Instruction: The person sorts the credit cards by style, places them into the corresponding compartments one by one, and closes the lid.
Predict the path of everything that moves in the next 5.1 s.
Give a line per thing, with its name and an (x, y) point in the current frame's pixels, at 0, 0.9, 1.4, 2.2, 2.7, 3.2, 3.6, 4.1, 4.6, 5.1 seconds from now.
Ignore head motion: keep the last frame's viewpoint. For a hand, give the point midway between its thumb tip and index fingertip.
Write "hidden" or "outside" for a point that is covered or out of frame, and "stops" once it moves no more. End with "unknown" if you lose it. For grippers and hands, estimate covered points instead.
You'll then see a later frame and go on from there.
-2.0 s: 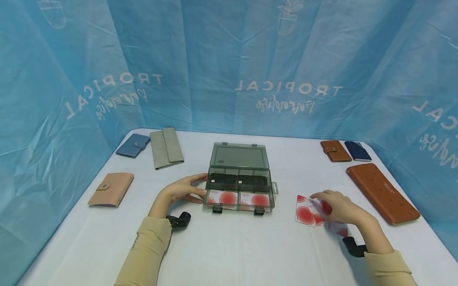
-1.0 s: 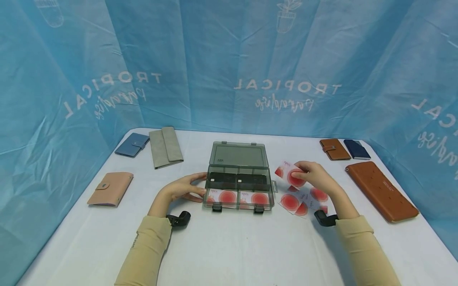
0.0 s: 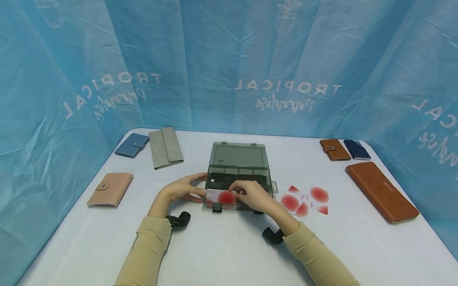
red and white credit card: (289, 203) (289, 203) (291, 201) (299, 185) (275, 173) (254, 194) (253, 198) stops
red and white credit card: (301, 203) (301, 203) (301, 203) (301, 203) (301, 203) (301, 203) (301, 203) (301, 203) (301, 205) (292, 187)
right hand: (227, 193) (262, 182) (286, 196) (296, 177) (272, 165) (254, 188) (254, 193) (277, 183) (298, 205) (290, 186)

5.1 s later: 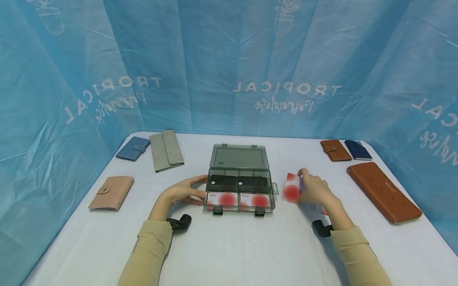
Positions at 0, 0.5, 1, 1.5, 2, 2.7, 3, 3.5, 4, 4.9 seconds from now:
red and white credit card: (292, 188) (279, 170) (241, 186) (223, 199) stops
red and white credit card: (323, 209) (323, 209) (323, 209) (323, 209) (323, 209) (323, 209) (323, 209) (320, 204) (280, 177) (255, 200)
right hand: (291, 187) (281, 170) (240, 178) (227, 192) (225, 193) (298, 187) (314, 196) (314, 198) (281, 170) (260, 184)

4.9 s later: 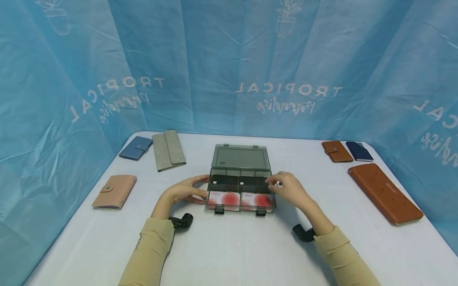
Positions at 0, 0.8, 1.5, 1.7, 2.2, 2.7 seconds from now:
translucent green hinged lid of the card box: (241, 157) (242, 148) (241, 186) stops
left hand: (205, 184) (205, 184) (222, 197) (222, 204) stops
right hand: (262, 184) (264, 138) (247, 221) (247, 221) (252, 217) (255, 200)

